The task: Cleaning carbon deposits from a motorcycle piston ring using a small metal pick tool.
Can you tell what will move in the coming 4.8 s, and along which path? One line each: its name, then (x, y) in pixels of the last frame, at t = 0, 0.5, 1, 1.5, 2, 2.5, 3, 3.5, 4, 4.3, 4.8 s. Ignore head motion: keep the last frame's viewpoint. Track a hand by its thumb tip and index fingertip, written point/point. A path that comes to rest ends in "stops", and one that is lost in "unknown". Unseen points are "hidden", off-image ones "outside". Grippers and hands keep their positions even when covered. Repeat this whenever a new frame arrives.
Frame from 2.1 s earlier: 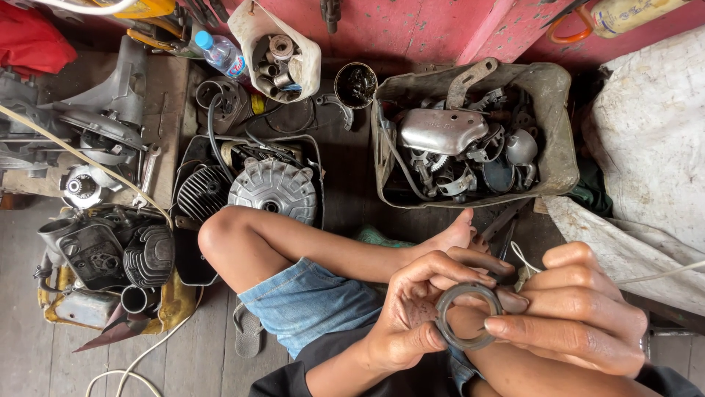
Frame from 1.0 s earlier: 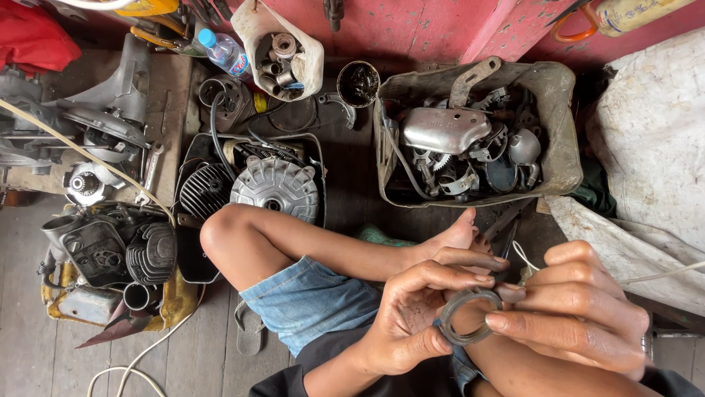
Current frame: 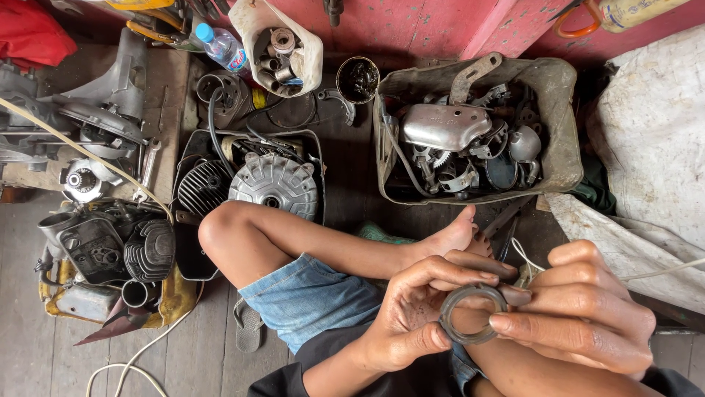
dark metal ring: (474, 314) (470, 317) (472, 317) (470, 319) (466, 317) (466, 321) (468, 320) (474, 305) (479, 303) (473, 269) (465, 309)
small thin metal pick blade: hidden hidden (512, 299) (511, 302) (508, 301) (506, 302) (507, 308) (498, 317) (505, 307) (509, 301) (516, 290)
left hand: (449, 340)/(475, 285) (456, 352)/(464, 282) (462, 335)/(461, 282) (465, 333)/(456, 287) (459, 331)/(456, 284) (472, 317)/(454, 293) (469, 326)/(462, 286) (468, 326)/(476, 275) (475, 322)/(479, 272) (467, 301)/(471, 247) (461, 329)/(445, 274)
right hand: (497, 331)/(499, 320) (503, 332)/(516, 320) (518, 303)/(556, 292) (514, 308)/(551, 298) (513, 308)/(544, 297) (514, 305)/(536, 294) (511, 310)/(531, 300) (494, 321)/(517, 317) (486, 326)/(508, 324) (453, 340)/(469, 337) (524, 294)/(536, 268)

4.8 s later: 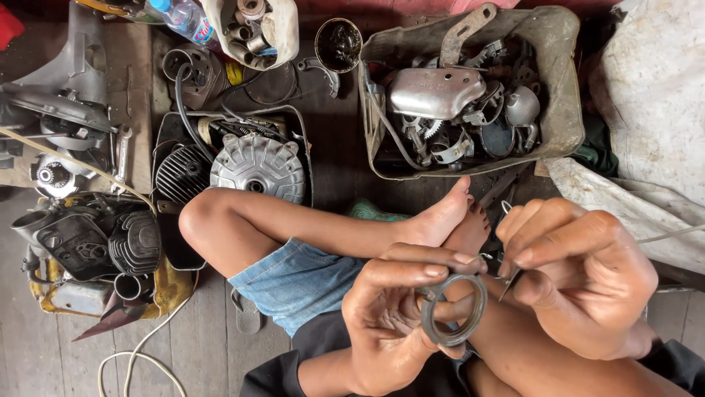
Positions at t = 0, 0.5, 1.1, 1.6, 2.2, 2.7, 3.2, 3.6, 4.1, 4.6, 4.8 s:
dark metal ring: (454, 309) (454, 326) (452, 329) (451, 332) (454, 325) (452, 304) (440, 301) (449, 312) (448, 318) (455, 328) (457, 330)
small thin metal pick blade: (510, 282) (492, 289) (486, 302) (490, 309) (475, 288) (470, 273) (473, 284) (475, 285) (471, 288) (472, 296) (472, 299)
left hand: (450, 330)/(432, 271) (472, 349)/(420, 322) (470, 377)/(395, 288) (477, 368)/(423, 305) (483, 355)/(427, 303) (476, 333)/(427, 278) (468, 329)/(426, 265) (481, 342)/(435, 287) (475, 351)/(443, 274) (476, 344)/(456, 276) (472, 334)/(462, 276)
right hand: (519, 287)/(532, 259) (486, 307)/(469, 286) (492, 314)/(469, 288) (498, 304)/(507, 279) (494, 292)/(500, 277) (484, 287)/(494, 271) (478, 290)/(497, 272) (480, 293)/(501, 289) (480, 303)/(497, 293) (478, 310)/(501, 301) (481, 310)/(500, 299)

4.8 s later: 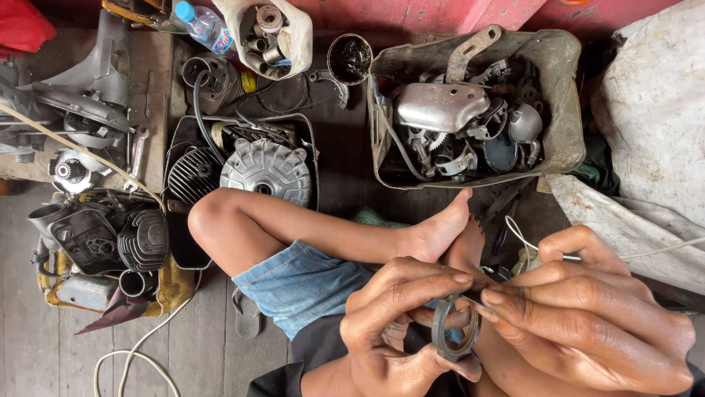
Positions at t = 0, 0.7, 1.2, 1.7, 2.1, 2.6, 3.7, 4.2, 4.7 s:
small thin metal pick blade: (473, 300) (478, 290) (484, 302) (482, 303) (480, 303) (477, 314) (498, 313) (508, 324) (505, 339)
left hand: (470, 330)/(463, 275) (485, 345)/(471, 273) (485, 334)/(450, 296) (473, 340)/(445, 301) (475, 335)/(447, 307) (485, 363)/(463, 291) (459, 363)/(460, 280) (445, 361)/(445, 294) (439, 362)/(447, 301)
right hand: (481, 311)/(499, 300) (487, 313)/(492, 316) (490, 314)/(512, 309) (486, 319)/(503, 308) (479, 321)/(497, 311) (481, 331)/(493, 325) (507, 334)/(520, 324) (516, 345)/(533, 329) (496, 340)/(528, 343)

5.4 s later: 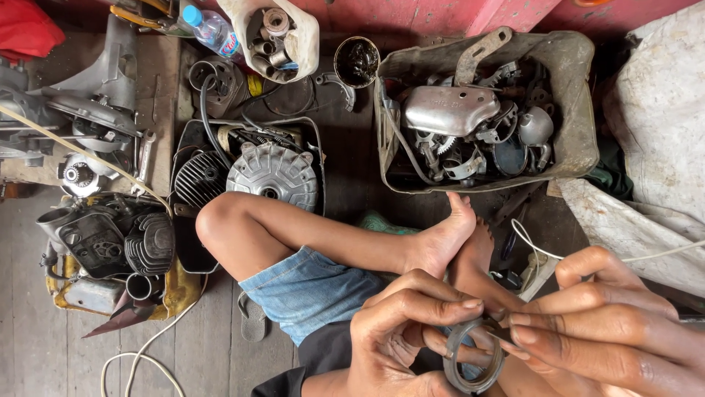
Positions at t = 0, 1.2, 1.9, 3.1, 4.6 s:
dark metal ring: (474, 355) (486, 343) (469, 349) (442, 321) (445, 351)
small thin metal pick blade: (500, 333) (487, 336) (515, 334) (485, 312) (481, 329)
left hand: (450, 380)/(466, 307) (477, 380)/(489, 307) (432, 368)/(484, 310) (446, 365)/(422, 301) (432, 355)/(419, 361)
right hand: (513, 347)/(527, 343) (514, 361)/(507, 342) (526, 346)/(544, 334) (507, 319)/(508, 303) (501, 327)/(502, 319)

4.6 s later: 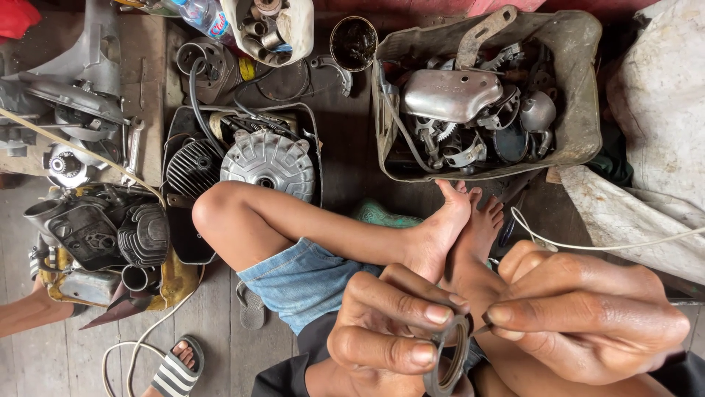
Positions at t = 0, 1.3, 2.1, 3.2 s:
dark metal ring: (447, 355) (445, 348) (439, 341) (435, 329)
small thin metal pick blade: (483, 328) (480, 315) (479, 322) (475, 312)
left hand: (434, 359)/(420, 365) (474, 369)/(418, 378) (460, 355)/(404, 373) (468, 339)/(399, 362)
right hand: (503, 325)/(506, 319) (512, 315)/(503, 305) (512, 319)/(502, 310) (506, 314)/(496, 303)

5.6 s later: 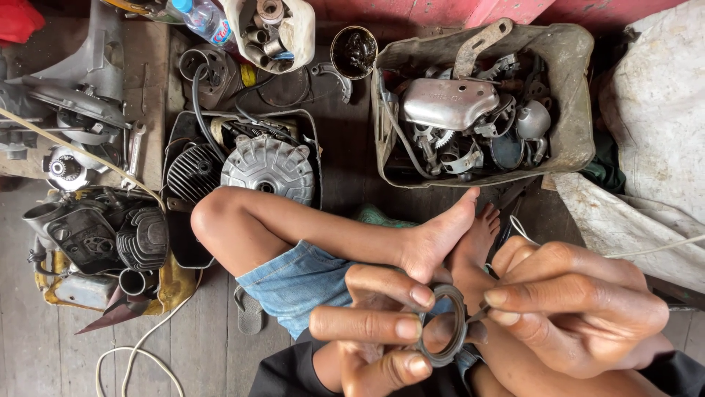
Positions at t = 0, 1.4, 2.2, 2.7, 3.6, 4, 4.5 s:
dark metal ring: hidden (460, 335) (443, 332) (446, 335) (441, 324) stops
small thin metal pick blade: (478, 315) (501, 335) (483, 308) (488, 315) (475, 316) (472, 319) (468, 324)
right hand: (507, 310)/(501, 302) (502, 320)/(464, 301) (500, 310)/(504, 300) (511, 315)/(513, 303) (499, 316)/(497, 304) (500, 324)/(492, 311) (494, 327)/(489, 318)

